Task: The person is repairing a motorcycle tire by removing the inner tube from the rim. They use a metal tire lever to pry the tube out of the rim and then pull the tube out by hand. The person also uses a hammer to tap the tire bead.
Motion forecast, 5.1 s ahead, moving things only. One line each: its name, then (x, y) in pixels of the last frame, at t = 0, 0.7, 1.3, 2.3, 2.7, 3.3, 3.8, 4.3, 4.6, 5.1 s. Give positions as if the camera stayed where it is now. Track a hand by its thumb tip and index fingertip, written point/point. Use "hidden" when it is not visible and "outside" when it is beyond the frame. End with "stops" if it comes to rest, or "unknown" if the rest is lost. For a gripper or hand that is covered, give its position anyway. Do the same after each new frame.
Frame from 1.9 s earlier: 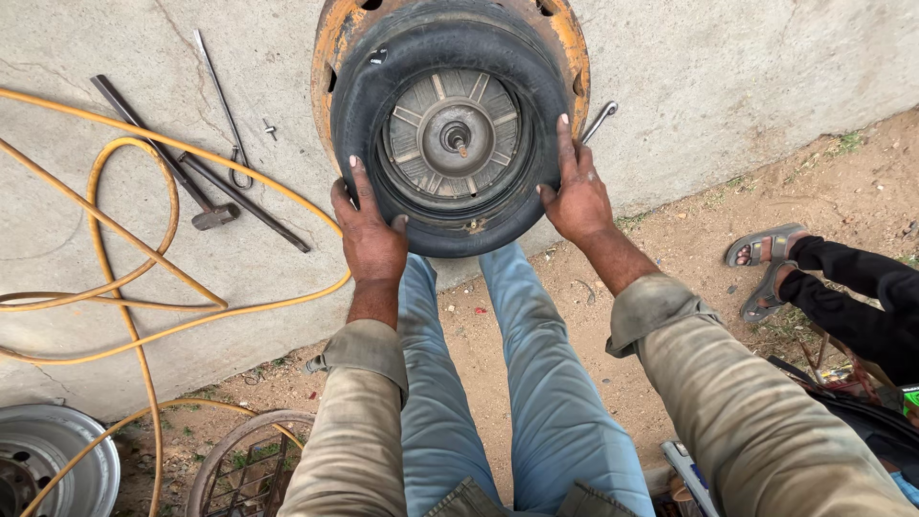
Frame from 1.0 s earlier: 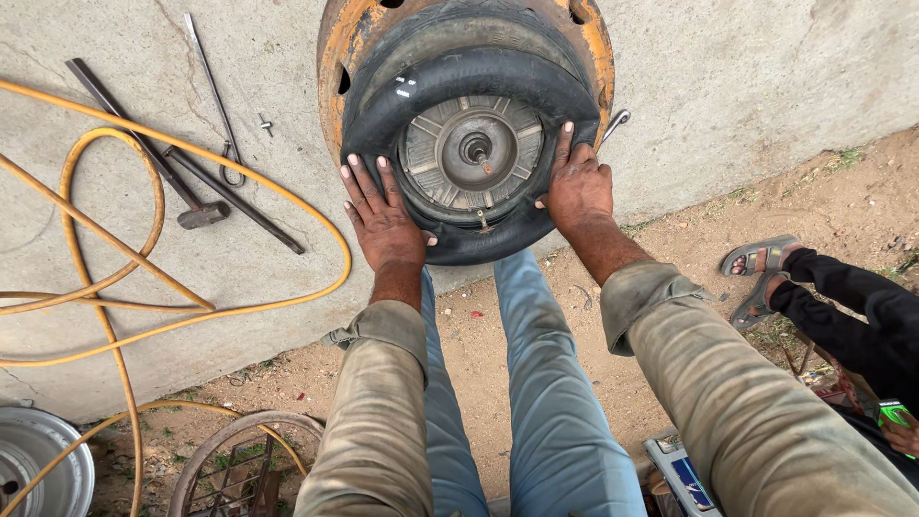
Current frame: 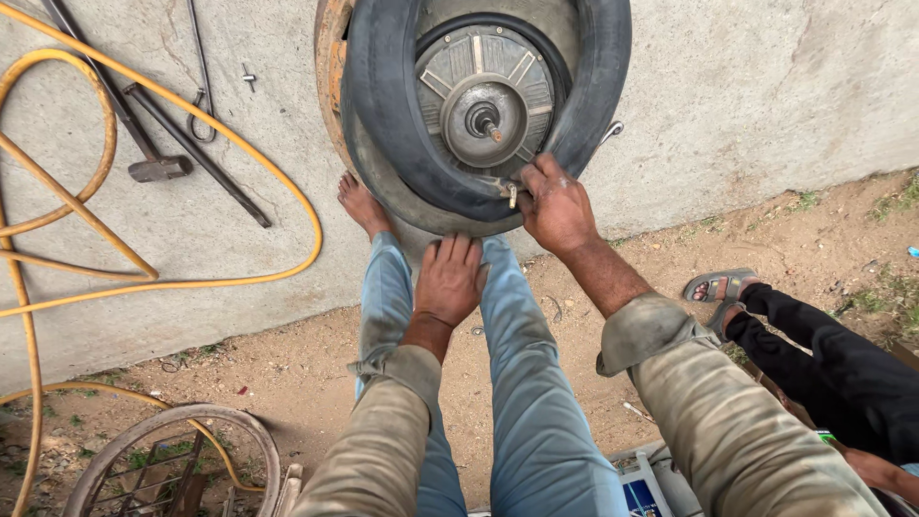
black rubber inner tube: (395, 93) (423, 120) (410, 113) (421, 82) (395, 74) (518, 53) (464, 53) (414, 59) (412, 51) (412, 47)
motorcycle wheel with tire and metal hub: (481, 118) (503, 141) (500, 124) (484, 102) (469, 100) (469, 102) (465, 99) (466, 96) (475, 89) (482, 80)
left hand: (486, 264)/(470, 234) (484, 224)/(484, 207) (481, 221)/(481, 215) (480, 213)/(478, 195) (361, 162)/(353, 142) (391, 129)/(307, 95) (399, 144)/(330, 116) (396, 141)/(332, 120) (394, 137)/(331, 121) (390, 136)/(321, 112)
right hand: (520, 198)/(520, 180) (526, 191)/(526, 173) (502, 194)/(515, 177) (507, 242)/(518, 209) (446, 176)/(448, 159) (459, 62)/(466, 62) (487, 53)/(489, 55) (419, 102)/(429, 115) (413, 114)/(414, 147) (405, 149)/(407, 152)

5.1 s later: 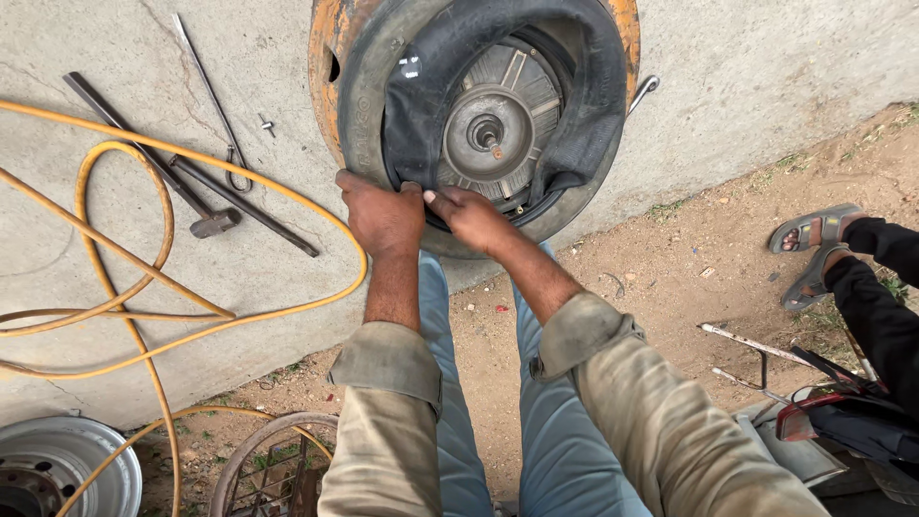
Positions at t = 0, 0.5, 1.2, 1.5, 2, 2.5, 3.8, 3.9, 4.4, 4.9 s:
black rubber inner tube: (424, 101) (425, 107) (493, 53) (462, 126) (585, 65) (604, 44) outside outside outside outside
motorcycle wheel with tire and metal hub: (485, 131) (484, 136) (514, 139) (524, 137) (532, 116) (546, 93) (572, 59) (585, 47) (579, 25) (588, 35)
left hand: (412, 185)/(348, 174) (412, 188)/(352, 178) (606, 216)/(592, 201) (650, 192)/(595, 162) (661, 177)/(606, 149) (667, 178)/(623, 132) (721, 74)/(647, 100) (724, 71)/(654, 92) (719, 19)/(700, 16) (708, 24)/(696, 23)
right hand: (428, 195)/(432, 195) (422, 241)/(434, 224) (553, 48)/outside (505, 122)/(489, 95) (636, 115)/(639, 86) (651, 116)/(645, 61) (730, 28)/(669, 18) (722, 14)/(679, 4) outside outside

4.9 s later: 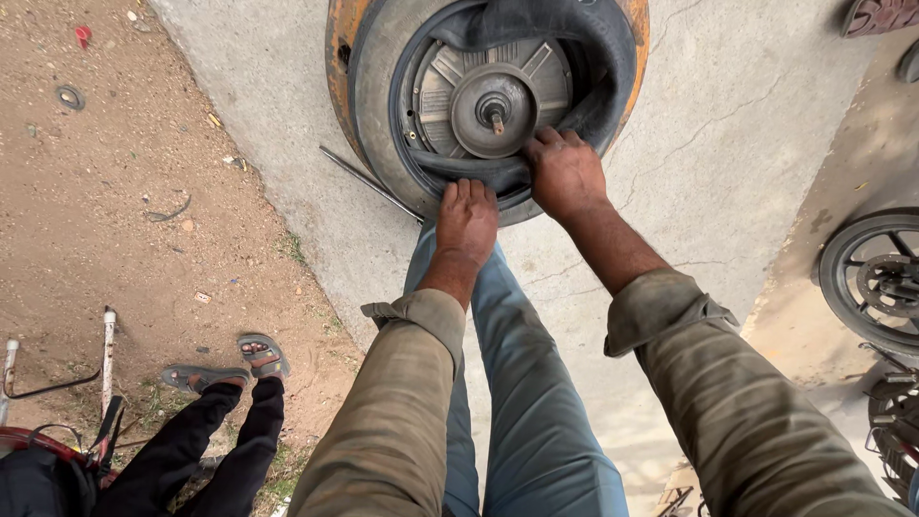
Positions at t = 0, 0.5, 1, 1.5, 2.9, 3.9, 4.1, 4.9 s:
black rubber inner tube: (603, 86) (561, 81) (579, 74) (619, 50) outside outside outside outside
motorcycle wheel with tire and metal hub: (492, 109) (493, 108) (507, 110) (554, 106) (527, 22) (562, 77) (560, 89) (436, 21)
left hand: (485, 206)/(483, 199) (489, 207)/(484, 198) (494, 205)/(490, 194) (496, 189)/(427, 199) (510, 111)/(462, 157) (512, 148)/(441, 195) (517, 162)/(449, 217) (413, 124)/(332, 173)
right hand: (537, 165)/(525, 146) (500, 205)/(506, 203) (508, 220)/(510, 184) (642, 140)/(652, 116) (565, 84)/outside (582, 128)/(569, 10) (586, 136)/(558, 27) (481, 73)/outside

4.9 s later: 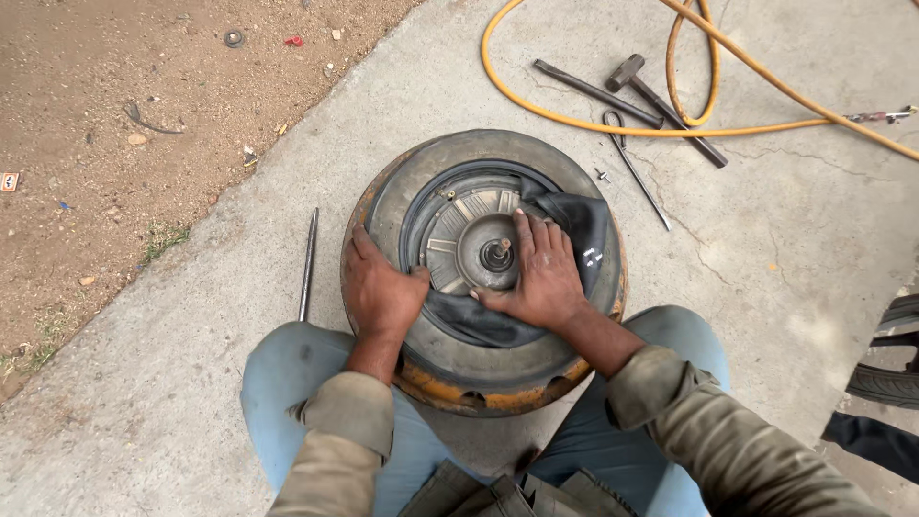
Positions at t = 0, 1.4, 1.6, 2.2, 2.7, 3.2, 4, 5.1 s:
black rubber inner tube: (586, 237) (594, 258) (597, 257) (540, 296) (574, 246) (555, 242) (585, 241) (566, 240)
motorcycle wheel with tire and metal hub: (491, 254) (497, 264) (500, 261) (495, 241) (500, 241) (490, 253) (502, 260) (513, 261)
left hand: (418, 272)/(352, 226) (423, 264)/(364, 200) (422, 258)/(364, 193) (415, 231)/(353, 183) (524, 366)/(511, 327) (495, 362)/(502, 323) (496, 368)/(504, 337) (507, 391)/(508, 325)
right hand: (479, 300)/(524, 213) (468, 299)/(514, 217) (465, 295)/(521, 212) (518, 250)/(550, 197) (572, 288)/(568, 259) (545, 278)/(544, 238) (533, 308)/(535, 293) (519, 308)/(512, 306)

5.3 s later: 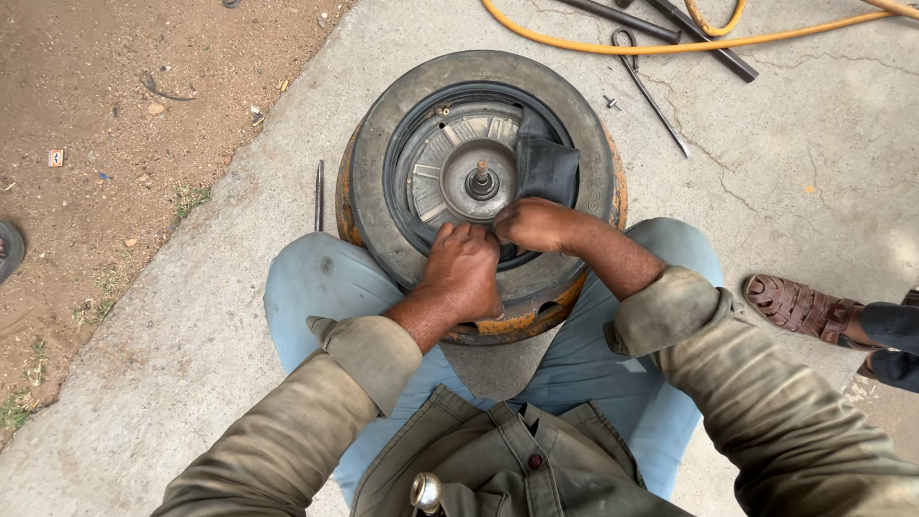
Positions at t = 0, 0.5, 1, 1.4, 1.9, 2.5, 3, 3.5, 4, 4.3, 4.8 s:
black rubber inner tube: (546, 172) (555, 172) (585, 180) (581, 182) (571, 179) (536, 166) (524, 185) (525, 193) stops
motorcycle wheel with tire and metal hub: (481, 180) (494, 178) (528, 173) (523, 169) (510, 164) (479, 162) (476, 160) (481, 178) (484, 198) (485, 195) (462, 177)
left hand: (489, 308)/(484, 250) (434, 282)/(461, 236) (460, 280)/(486, 237) (451, 282)/(485, 226) (443, 281)/(465, 243) (438, 281)/(447, 226) (422, 128)/(380, 64) (404, 128)/(381, 80) (414, 147)/(383, 105) (421, 146)/(392, 103) (457, 130)/(441, 116)
right hand: (498, 232)/(503, 245) (499, 239)/(514, 225) (512, 281)/(536, 232) (501, 293)/(512, 223) (496, 294)/(502, 231) (469, 286)/(473, 239) (491, 119)/(500, 111) (478, 107)/(486, 52) (478, 114)/(479, 57) (532, 107)/(544, 76) (597, 128)/(604, 123)

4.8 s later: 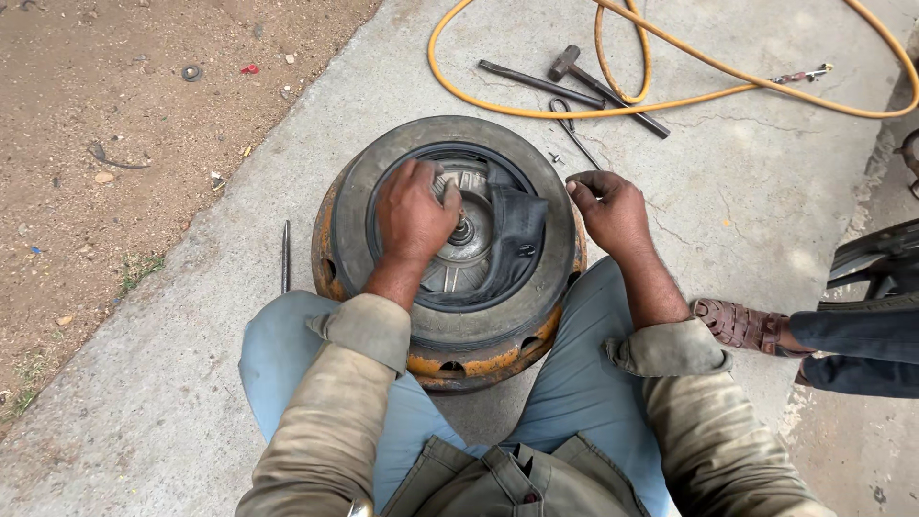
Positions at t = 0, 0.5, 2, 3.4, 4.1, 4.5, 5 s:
black rubber inner tube: (514, 233) (514, 202) (512, 209) (527, 211) (541, 193) stops
motorcycle wheel with tire and metal hub: (455, 230) (448, 218) (455, 231) (468, 218) (479, 197) (480, 203) (486, 214)
left hand: (450, 186)/(435, 174) (529, 213)/(488, 197) (526, 240)/(500, 244) (482, 212)/(461, 214) (408, 196)/(348, 167) (408, 204)/(349, 172) (410, 213)/(347, 183)
right hand: (572, 187)/(575, 182) (534, 216)/(568, 177) (532, 229)/(566, 195) (540, 207)/(579, 162) (546, 171)/(589, 134) (544, 179)/(588, 144) (564, 175)/(606, 132)

